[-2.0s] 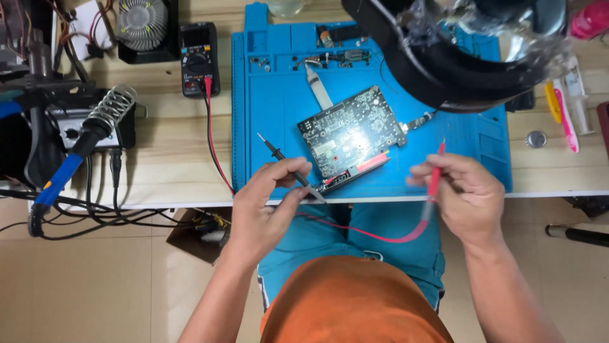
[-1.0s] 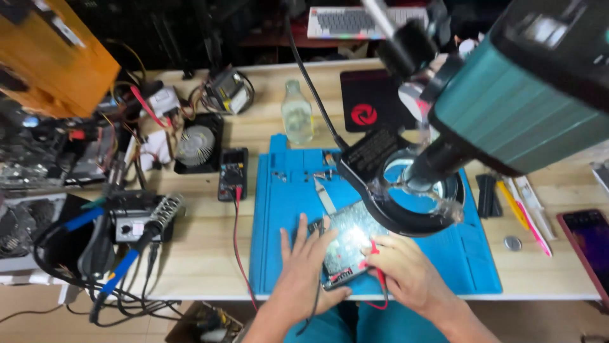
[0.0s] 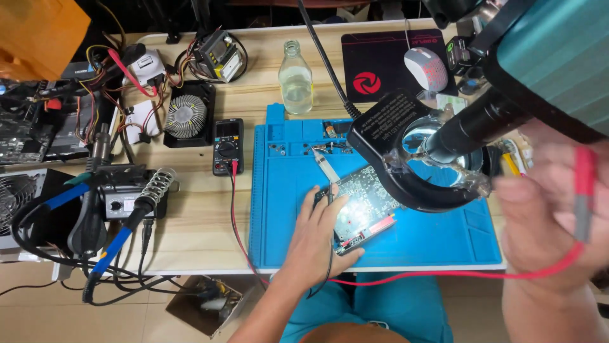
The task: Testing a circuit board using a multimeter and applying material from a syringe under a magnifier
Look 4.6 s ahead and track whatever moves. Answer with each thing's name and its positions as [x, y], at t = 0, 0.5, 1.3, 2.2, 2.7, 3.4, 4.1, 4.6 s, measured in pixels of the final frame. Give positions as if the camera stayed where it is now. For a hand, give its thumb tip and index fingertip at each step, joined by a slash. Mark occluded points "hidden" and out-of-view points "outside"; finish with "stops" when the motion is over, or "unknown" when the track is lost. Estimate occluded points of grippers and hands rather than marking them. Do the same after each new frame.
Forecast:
red multimeter probe: [584, 181] [537, 154] [516, 166] [505, 173] [503, 171] [507, 174] [535, 183] [568, 244]
right hand: [510, 175]/[521, 198] [450, 156]/[505, 94] [437, 168]/[484, 112] [436, 172]/[460, 128] [431, 171]/[463, 124] [439, 177]/[473, 126] [470, 189]/[518, 148] [501, 256]/[540, 222]

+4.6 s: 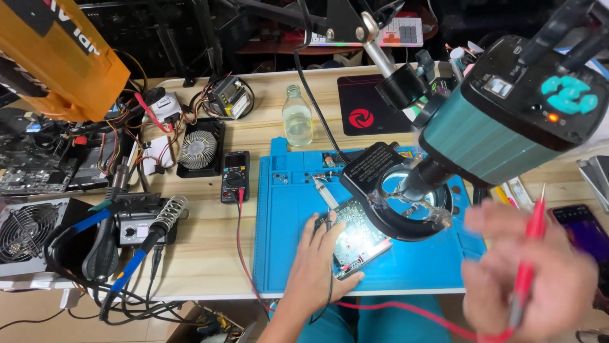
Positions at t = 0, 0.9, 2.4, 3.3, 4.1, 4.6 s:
red multimeter probe: [530, 252] [486, 194] [409, 234] [396, 256] [379, 246] [375, 248]
black multimeter probe: [328, 225] [328, 223] [325, 225] [316, 229] [317, 228] [318, 222]
black circuit board: [356, 236] [355, 235] [354, 231] [346, 229] stops
left hand: [363, 272]/[342, 224] [362, 271]/[341, 223] [359, 267]/[341, 224] [354, 262]/[335, 222] stops
right hand: [476, 267]/[505, 235] [420, 185]/[434, 153] [397, 228]/[407, 208] [378, 256]/[375, 233] [361, 282]/[361, 244] [362, 267]/[359, 248]

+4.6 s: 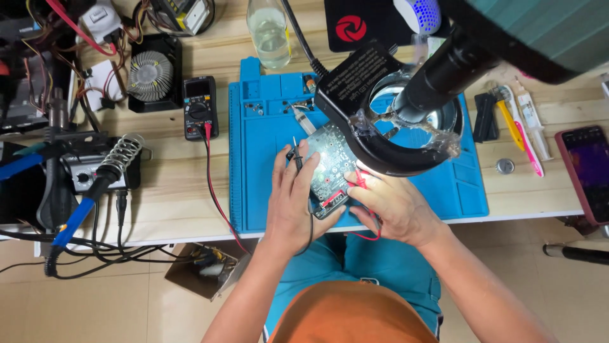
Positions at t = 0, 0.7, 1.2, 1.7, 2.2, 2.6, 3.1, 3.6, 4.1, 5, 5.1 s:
red multimeter probe: [364, 189] [367, 182] [373, 182] [374, 185] [393, 180] [381, 182] [383, 181] [383, 181] [383, 180] [368, 173] [369, 172]
black multimeter probe: [299, 162] [298, 148] [296, 149] [298, 152] [300, 155] [300, 155] [288, 169] [307, 181] [308, 186] [312, 175] [313, 174]
left hand: [344, 203]/[318, 154] [342, 200]/[315, 141] [341, 200]/[311, 143] [342, 204]/[314, 146] [344, 203]/[315, 149] [347, 213]/[319, 151] [297, 174]/[292, 141] [321, 184]/[324, 160] [327, 184]/[327, 164] [328, 173]/[334, 165] [330, 172]/[337, 165]
right hand: [349, 209]/[346, 189] [352, 206]/[352, 175] [356, 200]/[360, 173] [357, 201]/[360, 175] [376, 180]/[371, 153] [364, 190]/[366, 186] [365, 183]/[370, 179] [330, 247]/[332, 243] [378, 186]/[354, 174] [366, 168]/[358, 151] [367, 170]/[359, 153]

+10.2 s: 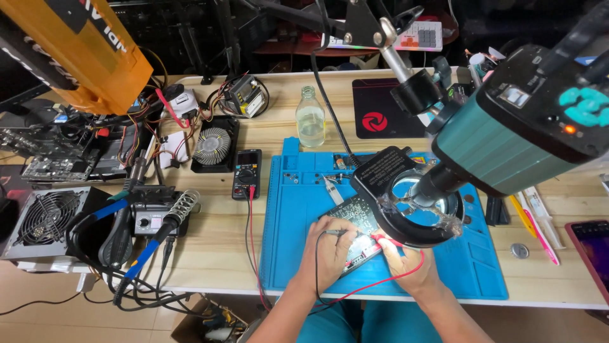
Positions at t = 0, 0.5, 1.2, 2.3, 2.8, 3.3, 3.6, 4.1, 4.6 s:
black multimeter probe: [336, 232] [336, 233] [335, 233] [335, 250] [332, 247] hidden hidden hidden hidden
left hand: [351, 232]/[356, 231] [351, 232]/[356, 231] [350, 233]/[355, 232] [345, 232]/[351, 227] [349, 231]/[333, 207] [354, 230]/[337, 205] stops
right hand: [380, 240]/[377, 232] [382, 243]/[381, 235] [380, 244]/[381, 233] [378, 243]/[379, 234] [379, 244]/[379, 235] [381, 243]/[378, 234] [381, 245]/[379, 236] [378, 254]/[383, 239] [378, 251]/[381, 238]

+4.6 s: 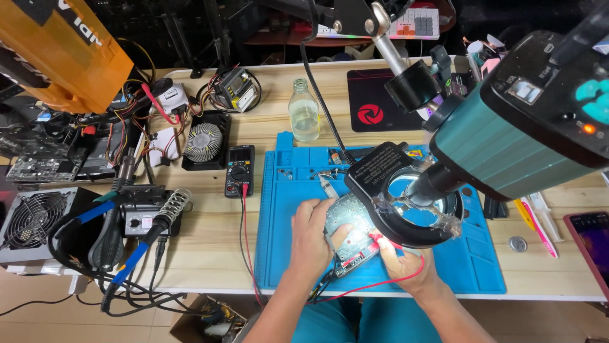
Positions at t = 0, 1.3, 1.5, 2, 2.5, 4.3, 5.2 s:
red multimeter probe: [385, 240] [410, 317] outside outside outside hidden [426, 269]
black multimeter probe: hidden [273, 269] [265, 302] [371, 322] [451, 337] hidden [430, 275]
left hand: [349, 226]/[334, 199] [274, 252]/[278, 232] [249, 286]/[262, 279] outside [288, 327]/[273, 301] [278, 309]/[287, 302] [348, 262]/[323, 214]
right hand: [376, 245]/[378, 232] [399, 332]/[393, 316] outside/[361, 333] outside outside unknown

